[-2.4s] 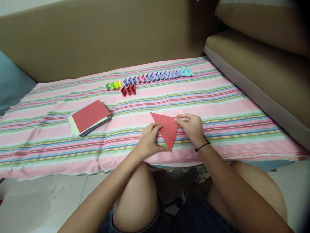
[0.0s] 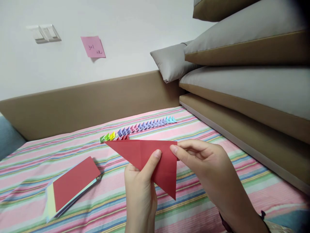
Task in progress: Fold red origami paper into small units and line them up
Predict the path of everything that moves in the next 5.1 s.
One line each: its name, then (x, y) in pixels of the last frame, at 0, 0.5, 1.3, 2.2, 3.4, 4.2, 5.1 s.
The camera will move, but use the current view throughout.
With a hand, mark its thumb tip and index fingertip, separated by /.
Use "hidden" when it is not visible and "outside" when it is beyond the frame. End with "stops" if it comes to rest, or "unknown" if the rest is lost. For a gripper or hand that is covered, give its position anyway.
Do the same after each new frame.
red origami paper sheet: (153, 159) (152, 159) (155, 158) (166, 173) stops
left hand: (161, 148)/(155, 148) (161, 148)/(155, 148) (164, 149)/(160, 151) (156, 172)/(158, 172) (169, 194)/(160, 172) (174, 206)/(161, 171) (166, 184)/(162, 178)
right hand: (172, 148)/(171, 154) (171, 149)/(172, 154) (171, 147)/(170, 150) (174, 163)/(174, 165) stops

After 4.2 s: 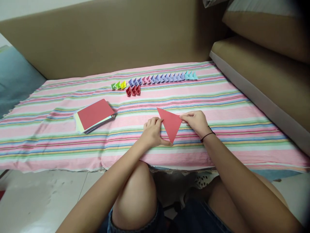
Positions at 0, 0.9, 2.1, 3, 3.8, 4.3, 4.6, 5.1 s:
red origami paper sheet: (171, 124) (171, 123) (171, 123) (173, 102) (170, 98) (174, 102) (181, 103) (177, 104)
left hand: (171, 144)/(165, 120) (168, 129)/(165, 125) (167, 128)/(158, 113) (167, 99)/(161, 98) (155, 96)/(160, 93) (163, 98)/(166, 98) (168, 95)/(168, 92) (175, 101)/(175, 97)
right hand: (180, 117)/(180, 118) (180, 116)/(180, 118) (179, 115)/(179, 117) (180, 98)/(185, 96) (191, 91)/(189, 90) (185, 95)/(183, 94) (187, 96)/(187, 95) (183, 95)/(185, 92)

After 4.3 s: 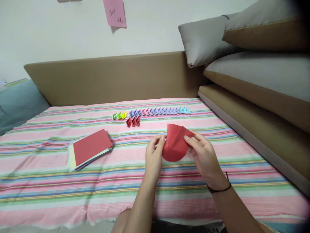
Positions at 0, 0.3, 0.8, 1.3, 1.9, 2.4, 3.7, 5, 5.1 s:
red origami paper sheet: (176, 141) (182, 143) (178, 144) (176, 140) (177, 141) (177, 141) (177, 142) (182, 148) (183, 146)
left hand: (165, 137)/(167, 135) (170, 136)/(169, 129) (177, 142)/(176, 135) (176, 143)/(172, 134) (179, 144)/(172, 135) (180, 143)/(173, 136) (181, 145)/(168, 131) (181, 148)/(177, 152) (180, 147)/(177, 149)
right hand: (185, 136)/(183, 134) (188, 138)/(187, 136) (184, 136)/(185, 132) (184, 139)/(185, 133) (189, 135)/(186, 136) (191, 132)/(185, 134) (190, 134)/(184, 135) (190, 140)/(188, 141) (192, 139)/(190, 140)

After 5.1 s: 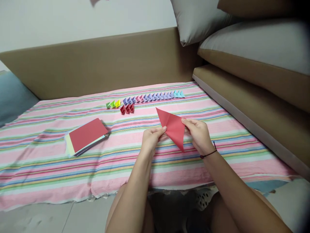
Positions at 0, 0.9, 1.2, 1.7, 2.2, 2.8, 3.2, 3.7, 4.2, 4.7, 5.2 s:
red origami paper sheet: (173, 127) (169, 136) (170, 137) (169, 137) (169, 137) (168, 137) (168, 137) (168, 136) (169, 137) (169, 139) (170, 140)
left hand: (170, 127)/(168, 129) (157, 135)/(157, 138) (163, 138)/(164, 138) (163, 140)/(162, 137) (163, 141)/(163, 139) (163, 141)/(158, 133) (163, 141)/(157, 131) (159, 134)/(160, 131) (164, 142)/(163, 133) (169, 149)/(164, 132) (174, 158)/(165, 131)
right hand: (181, 120)/(180, 121) (175, 130)/(176, 132) stops

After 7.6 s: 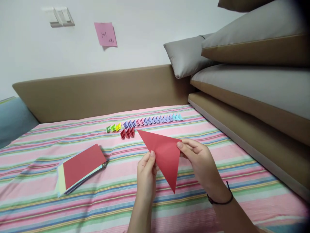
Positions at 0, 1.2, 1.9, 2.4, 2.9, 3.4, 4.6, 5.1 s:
red origami paper sheet: (164, 153) (164, 152) (165, 151) (170, 159) (166, 151) (167, 159) (165, 147) (156, 146)
left hand: (156, 151)/(162, 153) (151, 150)/(151, 145) (150, 152)/(135, 139) (159, 162)/(157, 151) (153, 155)/(148, 147) (165, 161)/(167, 155) (165, 148)/(167, 141) (157, 145)/(159, 142)
right hand: (177, 143)/(173, 142) (185, 139)/(184, 142) (187, 146)/(184, 141) (188, 144)/(184, 138) (178, 154)/(174, 143) (170, 157)/(168, 160) (179, 143)/(177, 140) (165, 158)/(161, 149)

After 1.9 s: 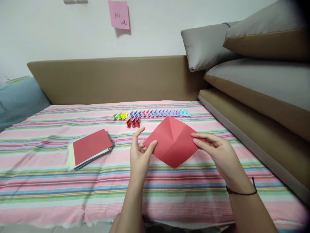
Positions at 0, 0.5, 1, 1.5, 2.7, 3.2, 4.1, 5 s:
red origami paper sheet: (172, 142) (176, 150) (173, 141) (173, 149) (171, 138) (163, 136) (175, 133) (180, 132)
left hand: (157, 141)/(142, 127) (165, 151)/(163, 141) (159, 144)/(155, 136) (171, 151)/(174, 146) (173, 139)/(174, 132) (164, 135)/(166, 133) (184, 147)/(175, 139) (184, 153)/(180, 153)
right hand: (195, 139)/(192, 135) (196, 138)/(192, 132) (185, 146)/(182, 136) (176, 148)/(173, 151) (186, 136)/(184, 133) (171, 148)/(168, 140) (181, 139)/(183, 138) (184, 137)/(187, 144)

